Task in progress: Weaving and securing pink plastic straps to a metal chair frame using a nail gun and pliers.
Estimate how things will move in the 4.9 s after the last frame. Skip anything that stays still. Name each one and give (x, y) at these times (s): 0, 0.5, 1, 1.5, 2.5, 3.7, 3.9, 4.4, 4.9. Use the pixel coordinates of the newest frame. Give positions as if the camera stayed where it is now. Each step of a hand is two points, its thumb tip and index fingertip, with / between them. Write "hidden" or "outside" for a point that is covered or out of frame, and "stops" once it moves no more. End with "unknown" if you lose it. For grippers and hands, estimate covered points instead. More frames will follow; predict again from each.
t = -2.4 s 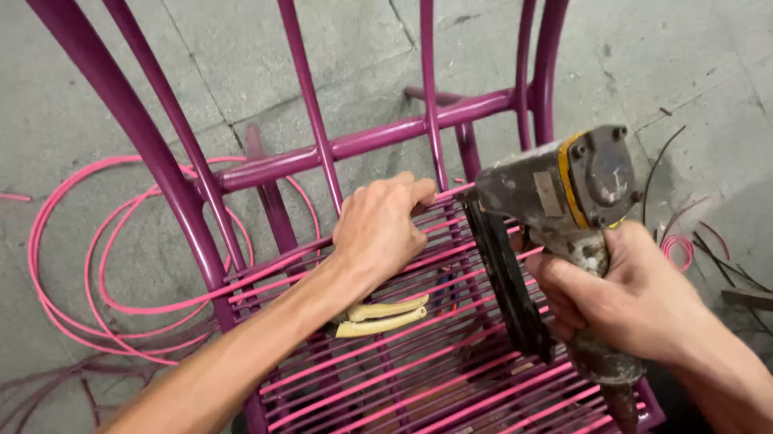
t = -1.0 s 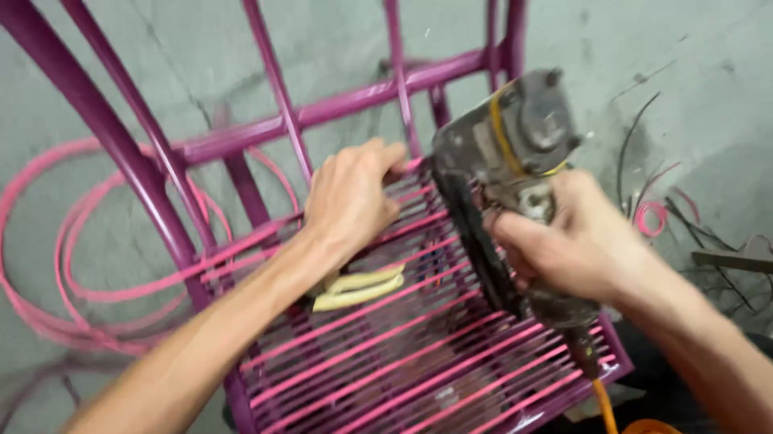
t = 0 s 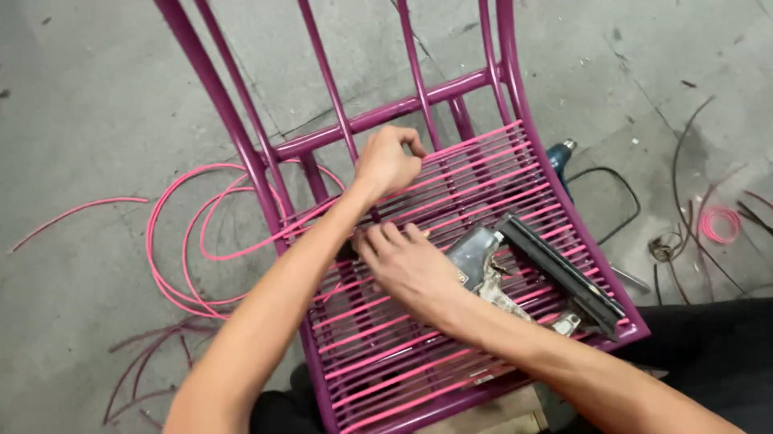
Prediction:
yellow-handled shears: (386, 241) (343, 376) (393, 380) (393, 380) (393, 380) hidden hidden hidden hidden
long coiled pink strap: (278, 235) (276, 235) (275, 238) (230, 257) (247, 218) (253, 222) (251, 225) (249, 225) (257, 231)
left hand: (413, 161)/(420, 156) (412, 158)/(419, 152) (411, 162)/(408, 159) (385, 177)/(377, 184) (329, 201)/(348, 179) (333, 190)/(344, 182) (330, 196)/(333, 190) (329, 204)/(351, 180) (333, 212)/(353, 180)
right hand: (382, 268)/(361, 229) (397, 395)/(372, 360) (439, 197)/(419, 183) (424, 168)/(413, 161) (391, 185)/(372, 174) (401, 189)/(377, 177) (399, 184)/(381, 177) (400, 194)/(377, 183) (400, 195)/(378, 179)

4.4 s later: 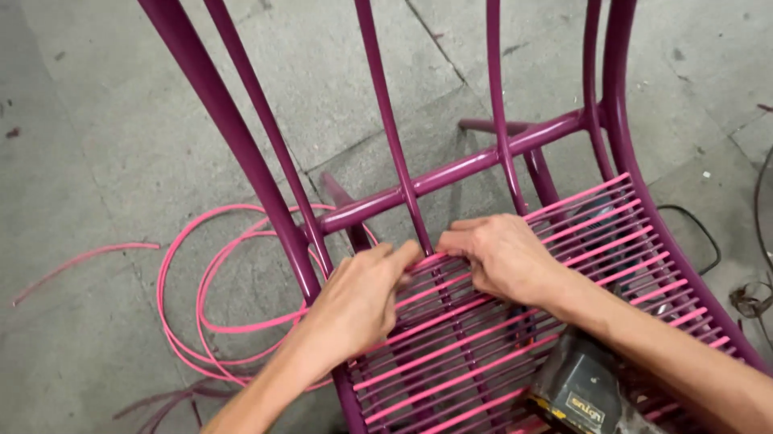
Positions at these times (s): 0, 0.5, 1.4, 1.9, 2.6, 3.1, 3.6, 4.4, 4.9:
gray pneumatic nail gun: (598, 392) (598, 392) (598, 392) (598, 392) (598, 392) (598, 392) (575, 360) (523, 286) (519, 284)
long coiled pink strap: (290, 317) (302, 324) (303, 288) (295, 301) (293, 309) (293, 302) (284, 296) (289, 294) (289, 293)
short purple strap: hidden hidden hidden hidden hidden (512, 233) (479, 231) hidden hidden
left hand: (390, 285)/(416, 255) (396, 296)/(419, 255) (393, 297)/(408, 271) (394, 306)/(416, 268) (396, 297)/(412, 270) (394, 292)/(413, 266) (388, 285)/(407, 257) (386, 287)/(402, 259) (388, 285)/(400, 259)
right hand: (474, 266)/(444, 253) (475, 269)/(448, 251) (475, 283)/(450, 262) (471, 274)/(452, 258) (477, 285)/(444, 257) (605, 394)/(576, 327) unknown

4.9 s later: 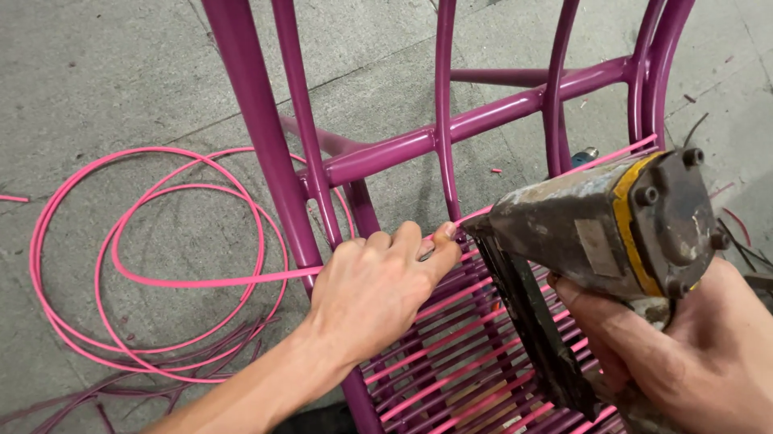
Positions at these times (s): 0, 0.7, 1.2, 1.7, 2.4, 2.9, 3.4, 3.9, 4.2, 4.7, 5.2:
gray pneumatic nail gun: (598, 263) (602, 260) (606, 266) (686, 363) (606, 346) stops
blue and orange pliers: (504, 291) (504, 291) (504, 291) (504, 291) (504, 291) hidden hidden hidden hidden (643, 215) (464, 340)
long coiled pink strap: (296, 274) (294, 273) (291, 275) (294, 283) (305, 285) (323, 287) (350, 243) (341, 246) (328, 268) (336, 281) (316, 311)
short purple strap: hidden hidden hidden (525, 223) (536, 217) (499, 193) (497, 176) (485, 177) (483, 185) (499, 171) (473, 145)
left hand: (425, 264)/(440, 234) (424, 262)/(438, 233) (423, 260)/(436, 238) (417, 279)/(456, 244) (414, 271)/(453, 228) (454, 248)/(436, 245) (446, 211)/(439, 204) (450, 209)/(439, 206) (445, 208)/(437, 213) (455, 228)/(459, 216) (446, 221)/(442, 219)
right hand: (572, 297)/(568, 267) (571, 297)/(573, 268) (563, 288)/(568, 264) (660, 413)/(678, 339) outside/(556, 417) (642, 201)/(634, 194) (561, 291)/(554, 278) (551, 298)/(538, 286) (583, 260)/(565, 252) (640, 189)/(613, 185) (548, 337)/(494, 349)

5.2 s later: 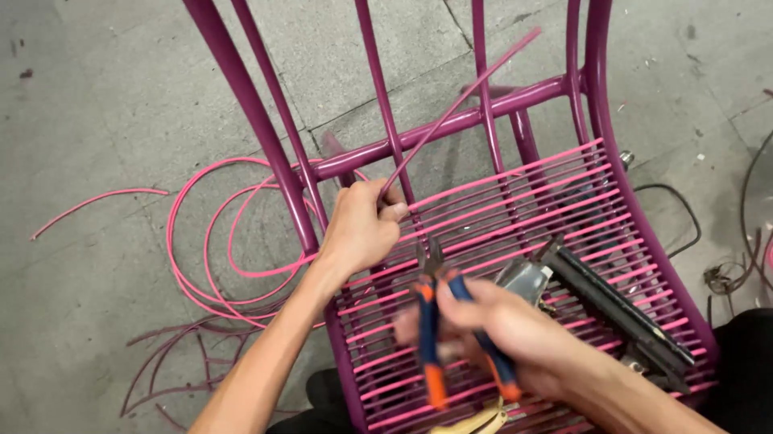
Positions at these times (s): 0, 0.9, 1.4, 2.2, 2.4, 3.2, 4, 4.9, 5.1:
blue and orange pliers: (449, 316) (436, 263) (442, 263) (384, 318) (394, 328) (404, 414) (443, 399) stops
long coiled pink strap: (296, 265) (295, 248) (298, 234) (284, 238) (284, 243) (287, 249) (252, 260) (287, 257) (293, 254)
short purple strap: (417, 148) (436, 171) (428, 164) (416, 217) (442, 199) (426, 206) (386, 229) (400, 220) (407, 215)
left hand: (397, 207)/(398, 206) (385, 204)/(390, 201) (396, 204)/(402, 197) (400, 209)/(409, 195) (398, 218)/(401, 200) (392, 220)/(396, 212) (331, 254)/(340, 247) (384, 226)/(385, 216) (393, 218)/(398, 208)
right hand: (443, 289)/(417, 301) (429, 232)/(402, 251) (422, 248)/(429, 262) (421, 381)/(408, 289) (414, 353)/(411, 286) (412, 426)/(412, 387) (431, 213)/(424, 202) (423, 206)/(419, 203) (425, 203)/(422, 201)

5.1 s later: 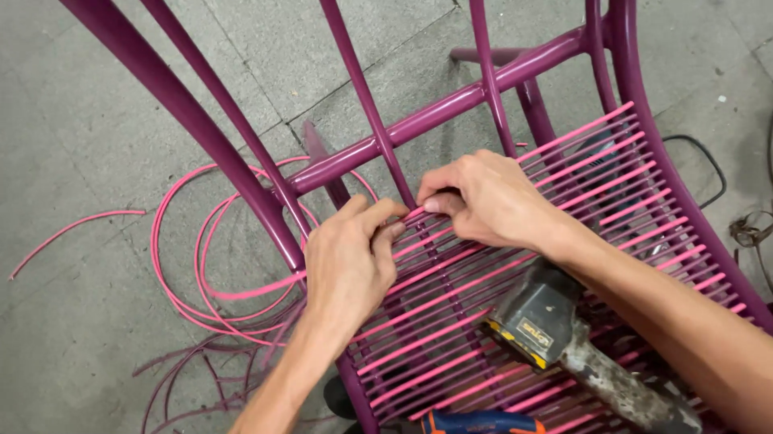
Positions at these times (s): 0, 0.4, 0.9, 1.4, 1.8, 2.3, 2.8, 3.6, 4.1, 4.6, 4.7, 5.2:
gray pneumatic nail gun: (570, 340) (570, 340) (570, 340) (570, 340) (570, 340) (572, 307) (608, 267) (489, 227) (495, 223) (481, 235) (480, 232) (588, 304)
long coiled pink strap: (284, 283) (287, 280) (288, 275) (286, 276) (286, 271) (284, 264) (274, 263) (278, 256) (277, 256) stops
short purple strap: (411, 219) (419, 214) (420, 211) (414, 213) (418, 210) (420, 201) (410, 206) (252, 281) (251, 280) stops
left hand: (395, 227)/(400, 215) (387, 246)/(403, 213) (386, 249)/(406, 209) (389, 248)/(406, 210) (388, 250)/(407, 210) (383, 245)/(404, 206) (383, 233)/(394, 208) (385, 230)/(394, 209) (382, 230)/(391, 206) (379, 230)/(394, 205) (379, 229)/(396, 201) (369, 240)/(392, 200)
right hand: (430, 202)/(426, 199) (455, 205)/(426, 197) (464, 218)/(430, 195) (471, 227)/(416, 181) (438, 209)/(433, 201) (551, 365)/(563, 271) (647, 315)/(651, 264) (468, 252)/(460, 237) (473, 250)/(476, 248) (455, 257)/(465, 258) (448, 258)/(462, 263) (574, 351)/(625, 252)

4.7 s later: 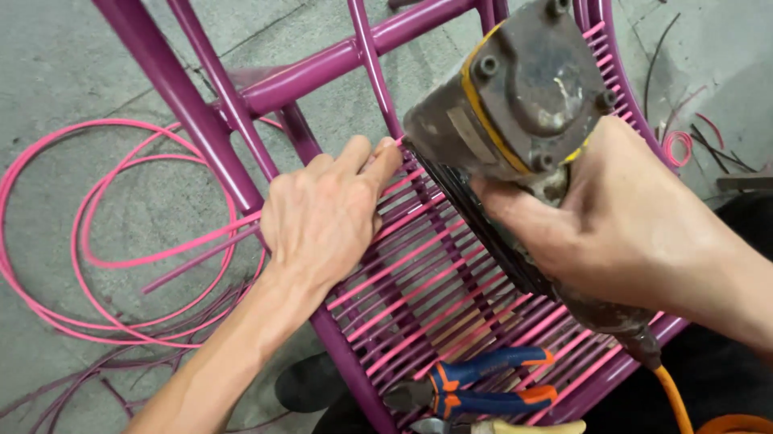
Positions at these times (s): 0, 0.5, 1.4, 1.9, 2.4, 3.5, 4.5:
gray pneumatic nail gun: (531, 157) (610, 242) (625, 277) stops
blue and orange pliers: (469, 386) (469, 386) (451, 385) (468, 261) (430, 257) (475, 261) (435, 311)
long coiled pink strap: (242, 223) (233, 223) (233, 242) (218, 267) (223, 274) (245, 260) (243, 267)
short purple strap: (205, 256) (202, 254) (396, 130) (376, 114) (374, 116) (406, 123) (413, 171)
left hand: (371, 185)/(390, 150) (358, 201)/(387, 149) (396, 167)/(401, 139) (384, 159)/(399, 148) (378, 146)/(378, 165) (383, 161)/(380, 166) (415, 178)/(426, 155)
right hand: (483, 199)/(495, 204) (597, 294)/(637, 186) (492, 394)/(464, 347) (469, 271)/(427, 255) (442, 225)/(415, 258) (563, 315)/(519, 254) (462, 149)/(449, 134)

